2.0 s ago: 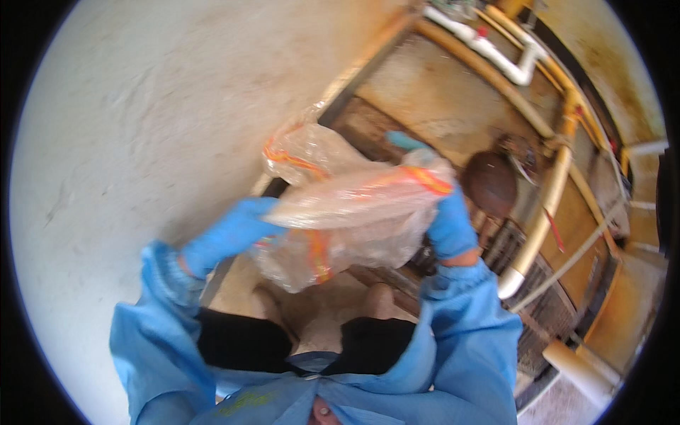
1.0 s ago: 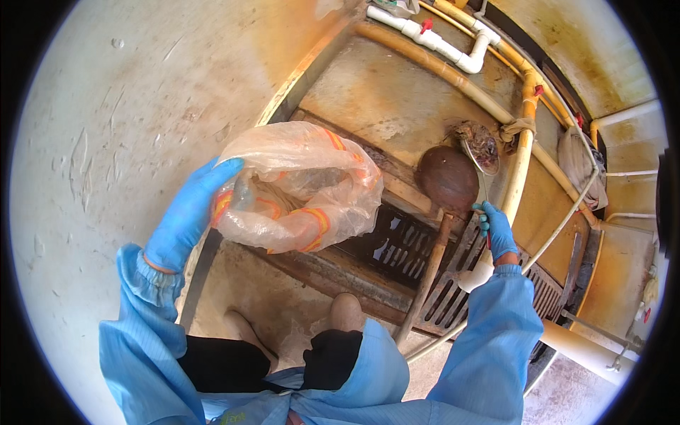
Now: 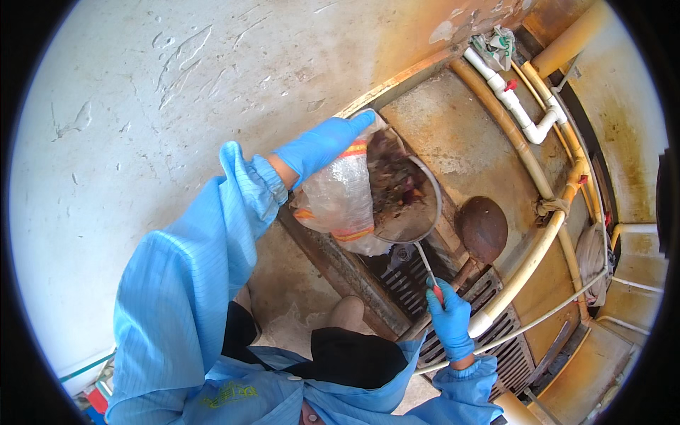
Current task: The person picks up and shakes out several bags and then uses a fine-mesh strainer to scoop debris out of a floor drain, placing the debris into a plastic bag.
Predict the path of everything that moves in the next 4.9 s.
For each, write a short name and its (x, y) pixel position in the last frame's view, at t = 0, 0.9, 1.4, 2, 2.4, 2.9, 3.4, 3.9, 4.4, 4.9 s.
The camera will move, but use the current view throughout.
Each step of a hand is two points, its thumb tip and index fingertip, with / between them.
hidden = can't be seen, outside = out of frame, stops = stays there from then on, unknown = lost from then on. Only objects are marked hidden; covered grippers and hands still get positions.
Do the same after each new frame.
clear plastic bag with orange stripes: (345, 189) (480, 109) (460, 117) (457, 121) (450, 130) (441, 135) stops
fine-mesh strainer with red handle: (402, 200) (493, 116) (463, 118) (463, 146) (514, 114) (383, 216) (365, 196) (353, 194) (349, 200) (365, 187)
left hand: (373, 116)/(367, 132) (436, 81)/(438, 87) (427, 147)/(452, 118) (422, 122)/(418, 96) (411, 129)/(416, 104) (392, 128)/(403, 108) (319, 141)/(335, 118) (208, 168)/(213, 151) stops
right hand: (430, 295)/(437, 281) (534, 183)/(529, 164) (496, 168)/(491, 148) (540, 221)/(538, 195) (529, 203)/(531, 185) (418, 292)/(417, 278) (357, 230)/(361, 226) (370, 234)/(370, 222) (373, 240)/(369, 228) (374, 237)/(376, 216)

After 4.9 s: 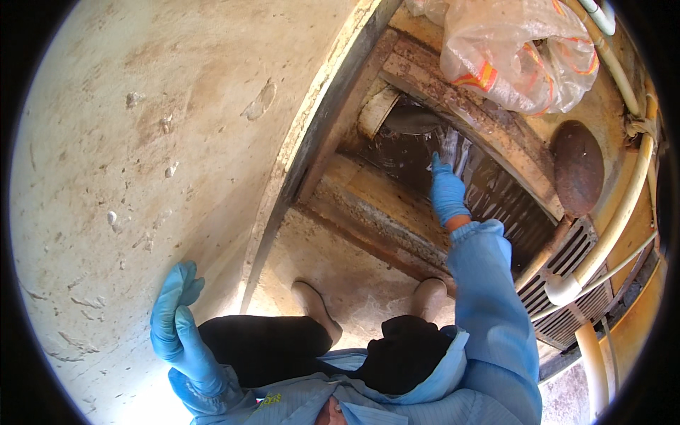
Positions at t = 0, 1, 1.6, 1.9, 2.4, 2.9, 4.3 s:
fine-mesh strainer with red handle: (411, 119) (402, 138) (402, 131) (401, 142) (419, 128) (394, 151) (399, 163)
left hand: (180, 310)/(177, 277) (175, 311)/(175, 278) (170, 304)/(169, 267) (170, 302)/(171, 265) (175, 299)/(171, 265) (177, 298)/(176, 268) (183, 289)/(183, 260)
right hand: (441, 182)/(436, 153) (440, 200)/(435, 174) (429, 180)/(425, 164) (438, 188)/(428, 174) (468, 167)/(461, 151) (446, 175)/(438, 166) (464, 179)/(461, 174)

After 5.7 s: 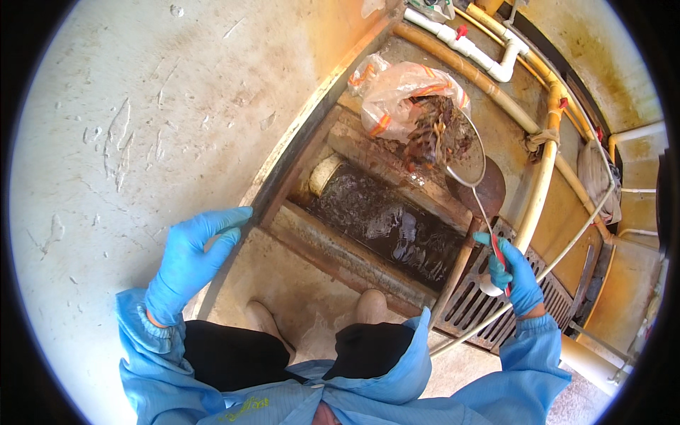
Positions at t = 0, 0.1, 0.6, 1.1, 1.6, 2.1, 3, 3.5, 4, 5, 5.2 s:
clear plastic bag with orange stripes: (406, 100) (406, 100) (406, 100) (408, 96) (412, 94) (401, 86) (407, 101) (407, 116) stops
fine-mesh strainer with red handle: (452, 143) (448, 131) (433, 117) (429, 131) (444, 87) (412, 70) (509, 99) (423, 212) (431, 250) (442, 252) (435, 243)
left hand: (231, 233)/(242, 215) (232, 234)/(242, 216) (350, 124)/(343, 94) (370, 112)/(370, 101) (382, 113)/(381, 115) (347, 96)/(351, 96) (363, 89)/(367, 88) (369, 118)/(369, 110) (348, 135)/(348, 128) (331, 157)/(338, 154) (328, 153)/(335, 150)
right hand: (503, 241)/(482, 239) (501, 227)/(479, 225) (489, 197)/(469, 196) (485, 208)/(465, 208) (468, 158)/(456, 150) (466, 153)/(464, 122) (527, 229)/(534, 200) (446, 314)/(451, 290) (420, 284)/(418, 282) (424, 272)/(424, 272) (424, 275)/(425, 272)

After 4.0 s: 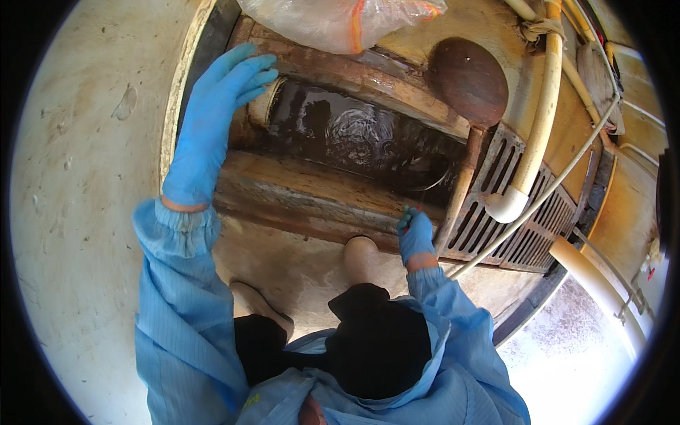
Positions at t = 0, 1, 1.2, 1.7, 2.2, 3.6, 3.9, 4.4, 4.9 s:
fine-mesh strainer with red handle: (419, 165) (430, 161) (421, 153) (402, 142) (371, 132) (306, 114) (304, 113) (300, 112) (306, 111)
left hand: (252, 58)/(258, 46) (236, 102)/(252, 89) (227, 100)/(245, 86) (216, 96)/(235, 83) unknown
right hand: (413, 209)/(410, 206) (413, 187)/(414, 187) (414, 193)/(415, 189) (414, 195)/(414, 186) (397, 184)/(395, 179) (346, 148)/(352, 155) (348, 148)/(354, 155) (357, 147)/(359, 160) (367, 159)/(367, 171)

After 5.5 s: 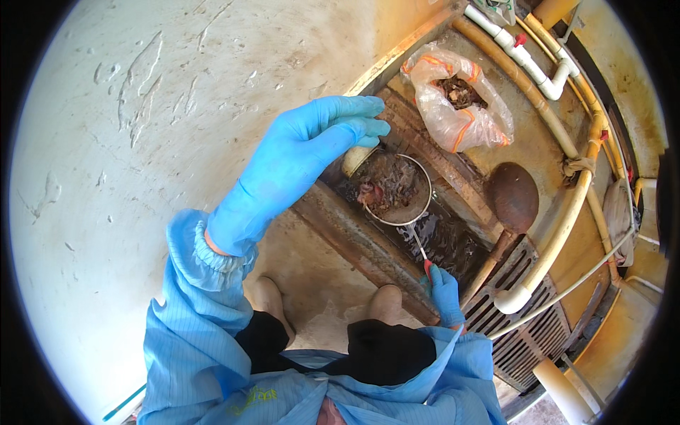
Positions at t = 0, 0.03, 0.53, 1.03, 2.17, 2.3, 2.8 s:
fine-mesh strainer with red handle: (396, 189) (398, 191) (457, 199) (534, 96) (500, 79) (520, 84) (410, 210)
left hand: (354, 126)/(377, 107) (354, 126)/(377, 107) (357, 122)/(374, 112) (433, 100)/(418, 109) (414, 72)/(402, 62) (413, 76)/(405, 69) (370, 116)/(358, 106)
right hand: (434, 266)/(425, 276) (436, 268)/(427, 278) (500, 298)/(486, 308) (565, 222)/(557, 230) (563, 187)/(566, 169) (564, 210)/(567, 193) (480, 265)/(479, 245)

